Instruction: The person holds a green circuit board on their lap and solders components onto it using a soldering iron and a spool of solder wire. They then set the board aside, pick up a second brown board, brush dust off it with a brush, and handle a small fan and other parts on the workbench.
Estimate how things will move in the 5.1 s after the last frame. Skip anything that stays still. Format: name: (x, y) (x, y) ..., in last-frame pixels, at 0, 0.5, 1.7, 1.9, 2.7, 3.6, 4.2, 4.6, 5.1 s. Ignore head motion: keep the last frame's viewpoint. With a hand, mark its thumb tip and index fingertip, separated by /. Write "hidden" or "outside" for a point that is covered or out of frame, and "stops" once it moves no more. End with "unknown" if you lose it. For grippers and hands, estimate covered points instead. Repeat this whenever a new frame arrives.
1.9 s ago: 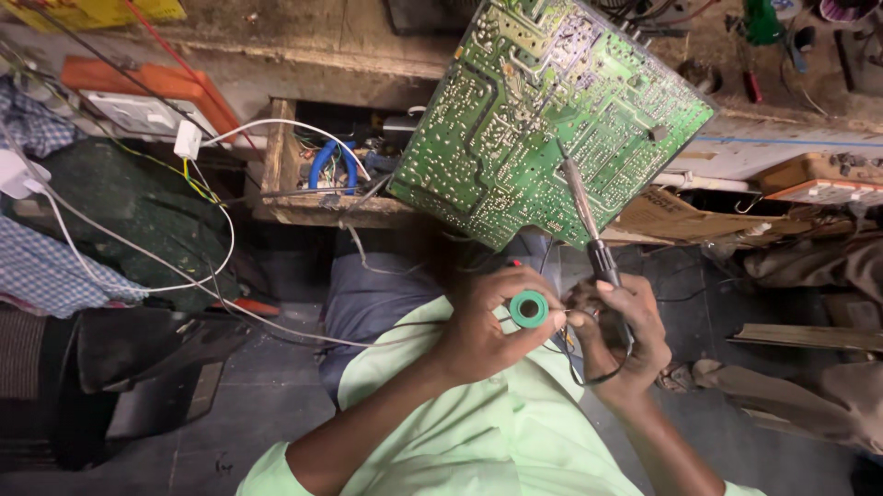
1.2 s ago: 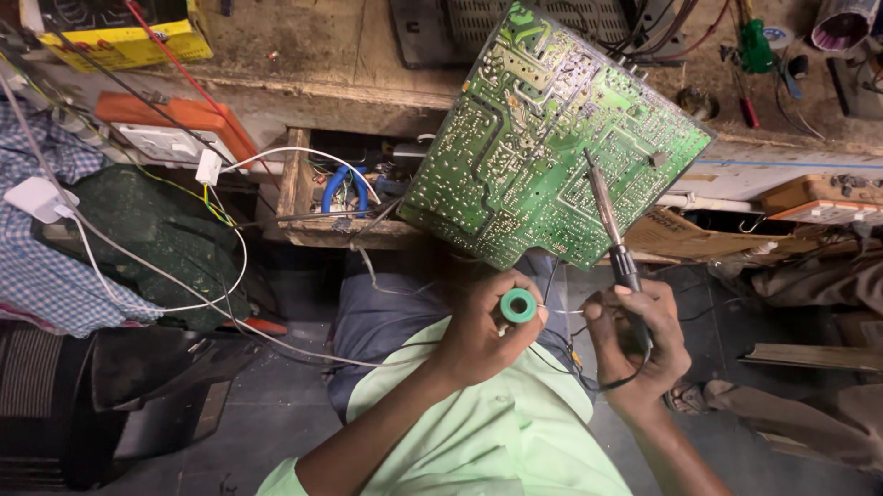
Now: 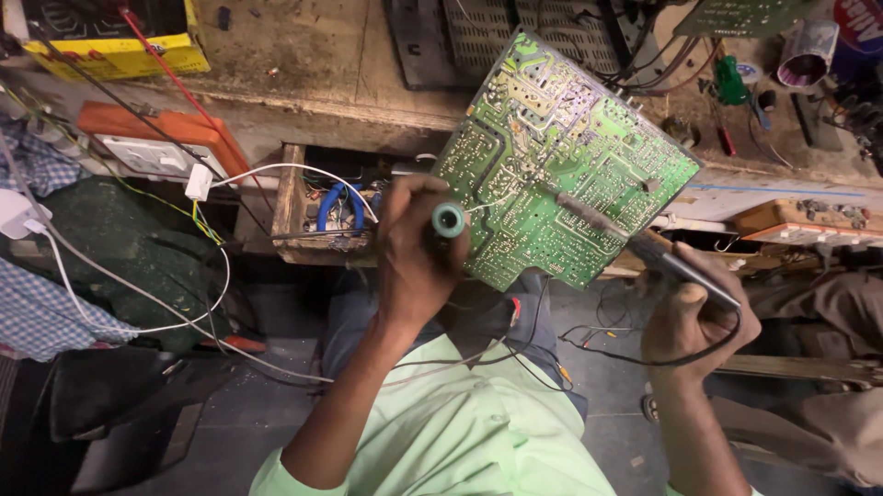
black-handled soldering iron: (646, 248) (640, 247) (648, 248) (647, 246) (625, 249) (618, 255) stops
green solder wire spool: (448, 220) (454, 220) (453, 213) (461, 215) (467, 211) stops
left hand: (462, 219)/(451, 209) (469, 219)/(457, 203) (470, 211)/(460, 200) (481, 214)/(467, 203) (484, 216)/(468, 201) (481, 217)/(472, 197) stops
right hand: (689, 288)/(681, 251) (681, 273)/(679, 253) (695, 272)/(686, 253) (693, 271)/(684, 255) (658, 274)/(662, 260) (645, 285)/(655, 270) stops

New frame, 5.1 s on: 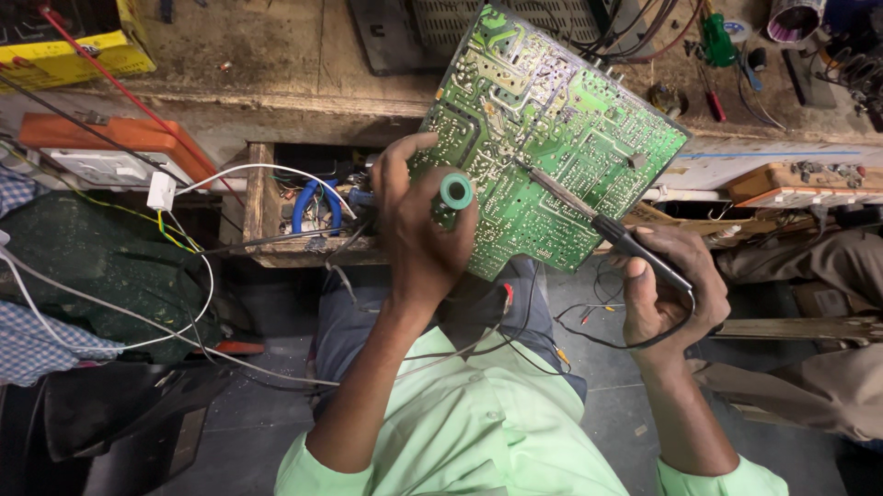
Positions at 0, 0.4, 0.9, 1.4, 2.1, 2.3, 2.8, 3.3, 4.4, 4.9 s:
black-handled soldering iron: (608, 229) (616, 226) (607, 229) (603, 229) (607, 228) (608, 227) (624, 220) (613, 219) stops
green solder wire spool: (455, 193) (452, 192) (460, 192) (459, 190) (457, 190) (454, 190) (458, 186) (464, 181) (461, 180) (427, 218)
left hand: (469, 193)/(457, 178) (466, 194)/(455, 182) (470, 194)/(461, 181) (468, 191)/(460, 181) (469, 189)/(457, 181) (466, 190)/(457, 178) (470, 188)/(459, 174) (475, 180)/(465, 169) (472, 183)/(462, 170) (447, 208)/(436, 199)
right hand: (639, 255)/(645, 241) (648, 255)/(652, 238) (634, 257)/(643, 242) (630, 257)/(641, 241) (637, 258)/(646, 239) (636, 256)/(645, 238) (662, 240)/(662, 226) (644, 245)/(651, 228) (650, 238)/(650, 224) (649, 238)/(652, 223)

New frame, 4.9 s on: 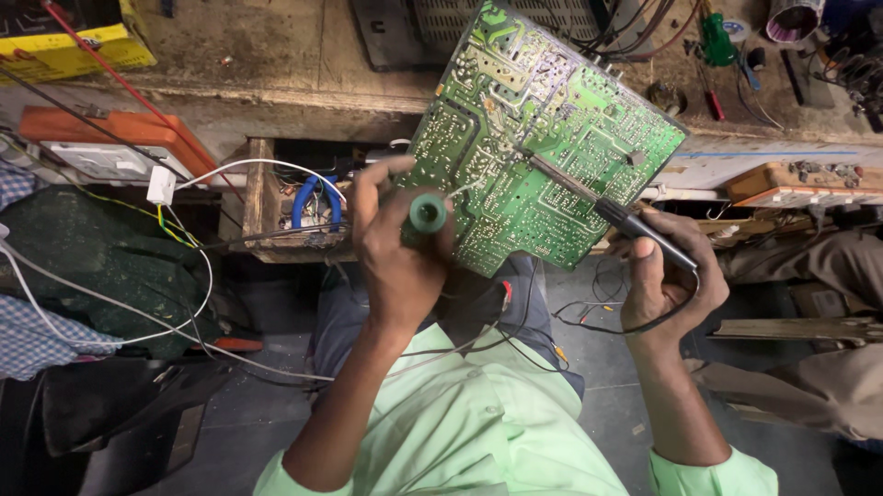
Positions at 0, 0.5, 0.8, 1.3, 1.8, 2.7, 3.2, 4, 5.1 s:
black-handled soldering iron: (613, 212) (623, 207) (634, 202) (649, 196) (650, 195) (674, 206) (653, 270) (626, 279) (600, 281)
green solder wire spool: (426, 215) (445, 288) (459, 287) (472, 289) (472, 288) (466, 286) (452, 281) (454, 272) (471, 252)
left hand: (446, 205)/(436, 196) (464, 280)/(458, 276) (477, 284)/(468, 283) (490, 285)/(484, 287) (491, 283)/(482, 284) (487, 284)/(482, 286) (468, 277)/(459, 273) (469, 264)/(459, 263) (483, 245)/(473, 236)
right hand: (648, 236)/(651, 221) (659, 229)/(663, 215) (670, 225)/(672, 213) (690, 223)/(699, 206) (691, 221)/(697, 204) (725, 238)/(722, 218) (694, 293)/(689, 277) (663, 303)/(662, 286) (624, 308)/(636, 286)

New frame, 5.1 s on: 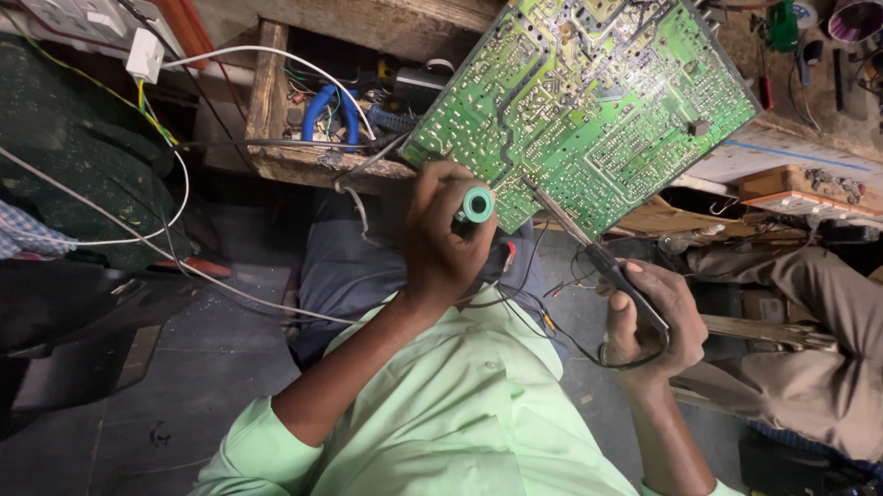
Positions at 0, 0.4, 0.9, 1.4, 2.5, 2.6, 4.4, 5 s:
circuit board, green on one side and brown on the other: (581, 101) (581, 101) (581, 101) (581, 101) (581, 101) (581, 101) (495, 108) (475, 112)
green solder wire spool: (476, 207) (473, 207) (468, 207) (465, 205) (464, 205) (462, 204) outside outside
left hand: (490, 202)/(482, 191) (485, 202)/(480, 191) (482, 202)/(473, 193) (478, 199)/(474, 192) (478, 200)/(473, 192) (476, 198)/(470, 191) (359, 37)/(376, 74) (323, 62)/(342, 94)
right hand: (622, 288)/(636, 268) (625, 289)/(637, 269) (627, 291)/(640, 270) (621, 290)/(637, 272) (628, 292)/(646, 272) (625, 294)/(642, 275) (721, 199)/(760, 178) (524, 198)/(562, 146)

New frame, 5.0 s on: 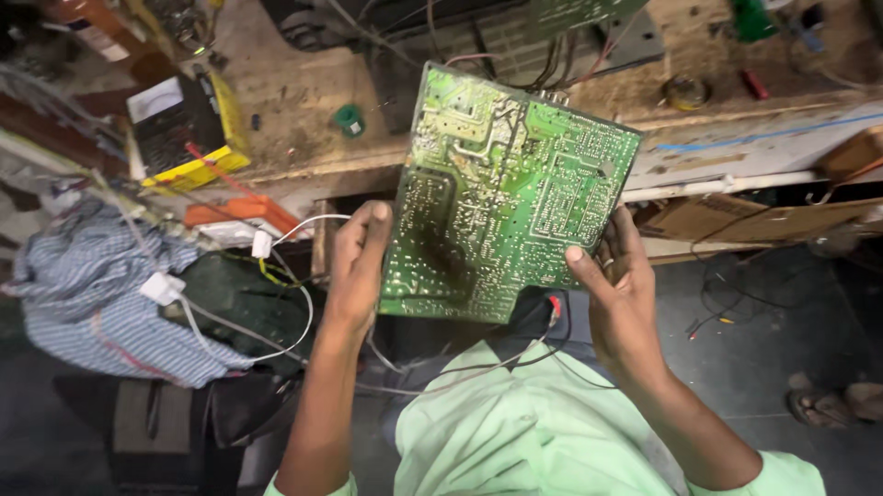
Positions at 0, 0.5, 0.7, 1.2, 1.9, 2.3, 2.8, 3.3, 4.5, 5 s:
circuit board, green on one side and brown on the other: (504, 200) (456, 254) (487, 274) (428, 267) (408, 276) (398, 280) (411, 280) (428, 267) (416, 271) (418, 276)
left hand: (383, 208)/(406, 220) (478, 383)/(421, 304) (533, 383)/(504, 325) (528, 354)/(537, 312) (506, 373)/(515, 348) (498, 359)/(505, 335) (493, 368)/(482, 351) (514, 359)/(498, 332) (353, 308)/(315, 277) (367, 325)/(315, 289)
right hand: (570, 255)/(604, 196) (479, 263)/(460, 232) (457, 266)/(431, 241) (457, 291)/(432, 272) (450, 309)/(425, 295) (438, 312)/(414, 301) (437, 328)/(414, 325) (517, 312)/(520, 296) (534, 241)/(540, 257) (522, 217)/(551, 193)

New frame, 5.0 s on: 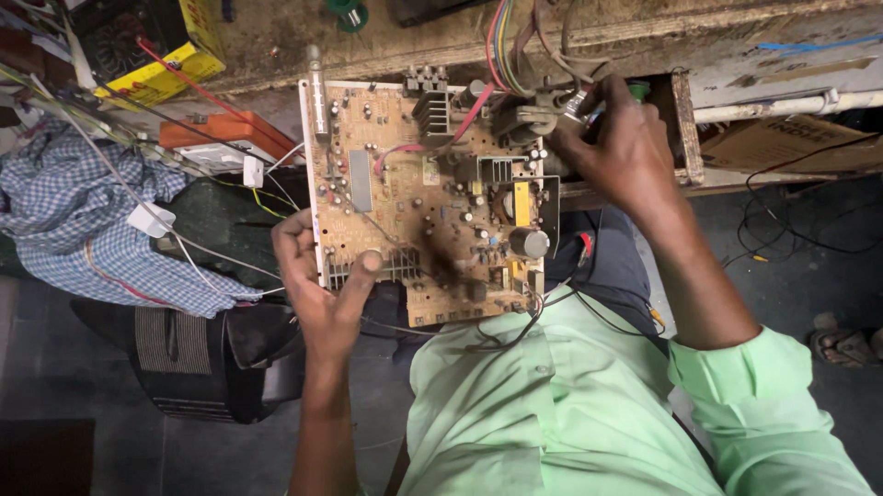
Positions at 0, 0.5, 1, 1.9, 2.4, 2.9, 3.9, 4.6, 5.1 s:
circuit board, green on one side and brown on the other: (430, 201) (436, 203) (436, 201) (432, 207) (409, 217) (409, 218) (406, 220) (403, 214) (425, 210)
red-handled paintbrush: (577, 107) (623, 128) (673, 162) (708, 219) (700, 236) (615, 194) (603, 179) (497, 253) (458, 280)
left hand: (375, 254)/(317, 213) (384, 264)/(330, 222) (385, 260)/(332, 221) (391, 270)/(334, 232) (378, 286)/(310, 249) (387, 289)/(306, 252) (380, 289)/(302, 253) (372, 279)/(305, 246) (390, 276)/(325, 237)
right hand: (551, 133)/(588, 103) (642, 138)/(654, 127) (695, 179)/(708, 174) (724, 215)/(707, 166) (633, 225)/(668, 205) (569, 195)/(587, 197) (559, 182)/(582, 188) (493, 268)/(501, 241) (469, 289)/(466, 261)

